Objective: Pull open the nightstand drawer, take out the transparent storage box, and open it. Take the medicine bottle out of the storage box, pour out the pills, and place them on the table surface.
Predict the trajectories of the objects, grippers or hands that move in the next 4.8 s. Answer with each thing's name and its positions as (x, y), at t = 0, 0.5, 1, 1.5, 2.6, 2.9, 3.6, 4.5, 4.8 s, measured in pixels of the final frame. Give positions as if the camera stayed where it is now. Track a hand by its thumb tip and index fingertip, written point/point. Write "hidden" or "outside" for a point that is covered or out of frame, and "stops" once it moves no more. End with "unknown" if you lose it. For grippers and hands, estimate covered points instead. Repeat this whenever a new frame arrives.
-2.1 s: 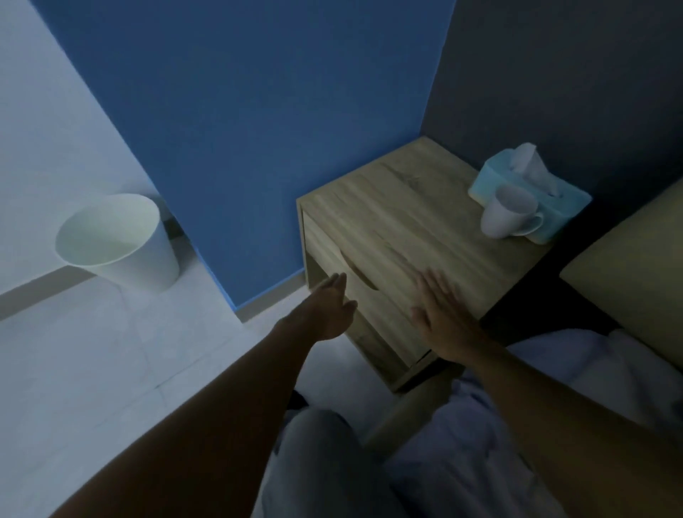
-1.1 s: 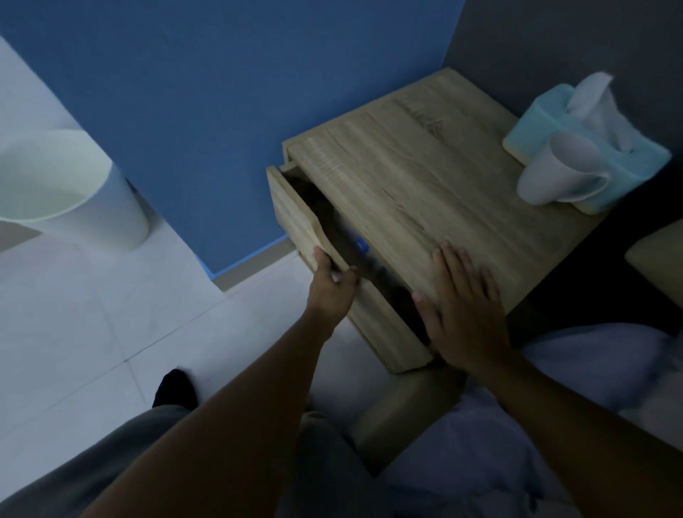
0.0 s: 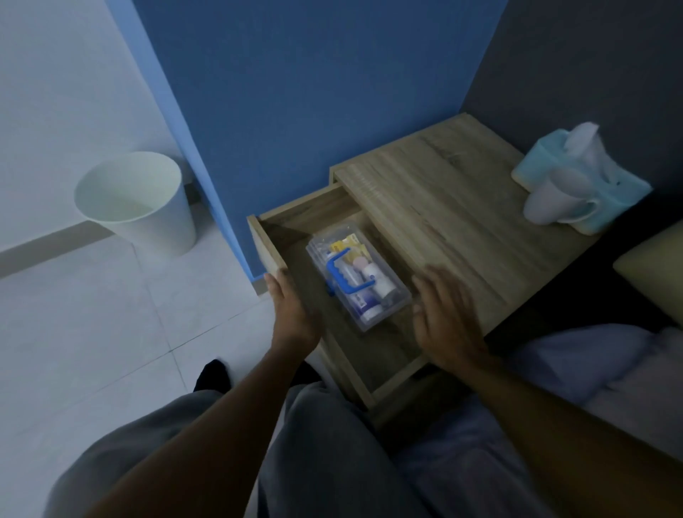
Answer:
wooden nightstand drawer: (331, 299) (354, 285) stops
transparent storage box with blue handle: (357, 276) (356, 276) (352, 269) (391, 162) (393, 161) (391, 162) (394, 168) stops
left hand: (333, 304)/(290, 264) (329, 251)/(317, 222) (323, 232)/(312, 225) (342, 108)/(324, 109) (377, 163)/(371, 176) (366, 169)/(367, 174) (367, 190)/(367, 144) (363, 197)/(377, 153) (363, 198)/(376, 155)
right hand: (417, 307)/(418, 279) (387, 290)/(414, 279) (385, 290)/(398, 280) (445, 168)/(454, 167) (393, 184)/(426, 151) (395, 185)/(428, 149) (431, 157)/(448, 108) (463, 143)/(467, 123) (400, 152)/(394, 139)

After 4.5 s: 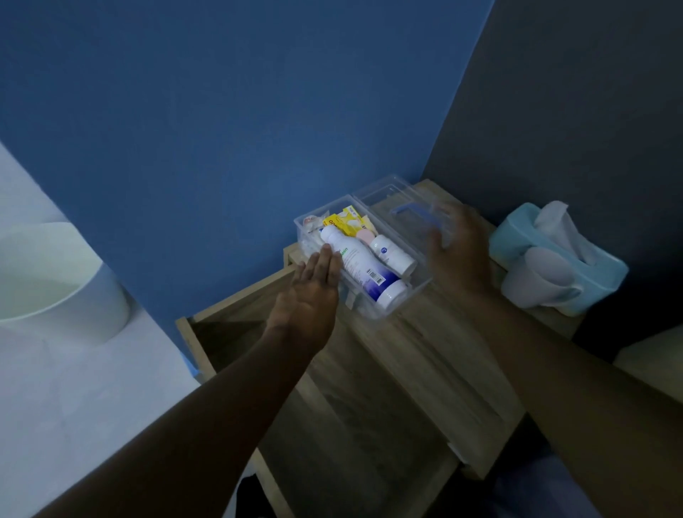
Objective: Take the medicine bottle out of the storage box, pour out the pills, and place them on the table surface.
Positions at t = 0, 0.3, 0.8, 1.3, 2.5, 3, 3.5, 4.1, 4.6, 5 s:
small clear pill jar: hidden (364, 237) (364, 226) (465, 251) (590, 377) (499, 346) (481, 317) (445, 359) stops
round pink jar cap: (365, 236) (365, 236) (362, 221) (499, 250) hidden outside (538, 378) (487, 398) stops
left hand: (323, 296)/(337, 244) (323, 296)/(336, 245) (322, 296)/(336, 246) (392, 268)/(373, 218) (571, 356)/(604, 375) (492, 356)/(504, 326) (498, 331)/(489, 304) (460, 370)/(452, 344) (443, 392)/(423, 340) (431, 395)/(416, 344)
right hand: (434, 231)/(436, 207) (363, 237)/(356, 221) (364, 223)/(357, 212) (460, 260)/(451, 224) outside/(608, 340) (622, 340)/(611, 262) (514, 378)/(532, 370) (480, 415)/(496, 376) (482, 413)/(499, 375) (550, 318)/(560, 288)

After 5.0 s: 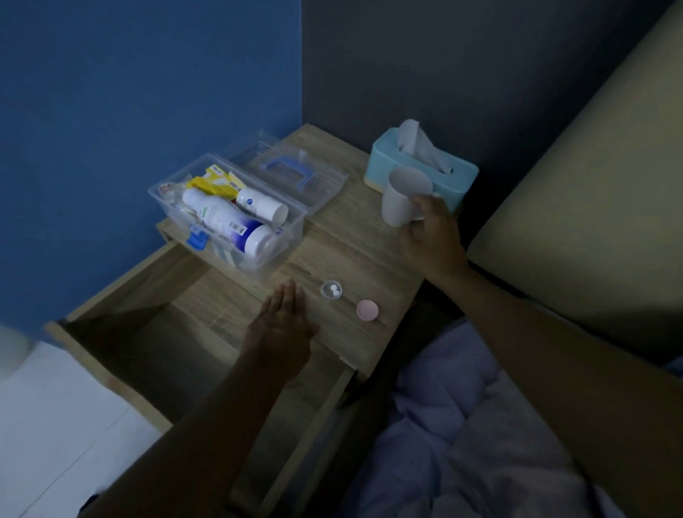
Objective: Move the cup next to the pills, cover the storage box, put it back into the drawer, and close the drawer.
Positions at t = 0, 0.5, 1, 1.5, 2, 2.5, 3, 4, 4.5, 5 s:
transparent storage box with blue handle: (227, 215) (227, 215) (227, 215) (227, 215) (227, 215) (228, 212) (225, 212) (211, 207) stops
white mug: (406, 197) (400, 197) (376, 212) (357, 247) stops
left hand: (318, 322)/(300, 282) (318, 322)/(301, 281) (318, 321)/(300, 282) (319, 326)/(299, 279) (253, 316)/(261, 281) (203, 265)/(188, 208) (200, 267)/(194, 209) (198, 244)/(183, 233) (194, 229)/(179, 219) (215, 233)/(213, 215)
right hand: (405, 228)/(411, 199) (388, 210)/(416, 165) (364, 237)/(379, 180) (352, 277)/(357, 219) (322, 239)/(343, 181) (291, 186)/(308, 200) (304, 112)/(334, 142) (222, 230)/(226, 185) stops

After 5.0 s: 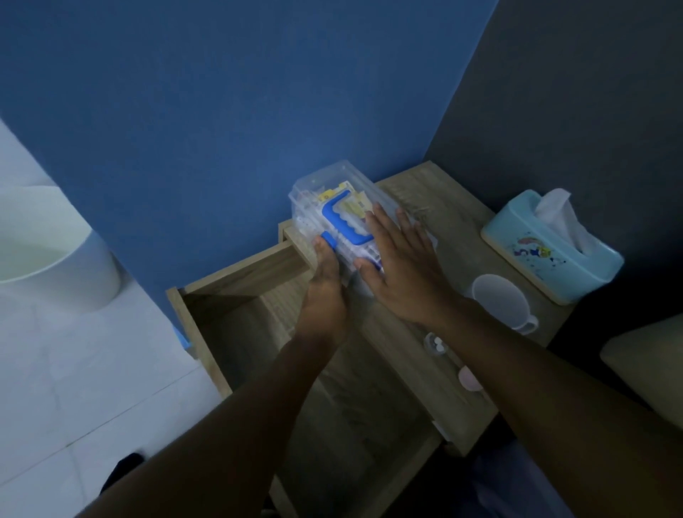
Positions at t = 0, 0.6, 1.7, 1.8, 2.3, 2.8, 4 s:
transparent storage box with blue handle: (352, 222) (356, 229) (313, 355) (313, 370) (312, 373) (308, 371) (331, 354)
left hand: (357, 256)/(351, 235) (315, 189)/(288, 173) (265, 304)/(243, 295) (267, 324)/(251, 313) (274, 335)/(263, 323) (266, 338)/(260, 320) (288, 373)/(274, 352)
right hand: (359, 256)/(371, 212) (391, 243)/(429, 214) (367, 386)/(388, 357) (370, 401)/(391, 371) (350, 402)/(379, 378) (346, 413)/(380, 376) (391, 372)/(383, 329)

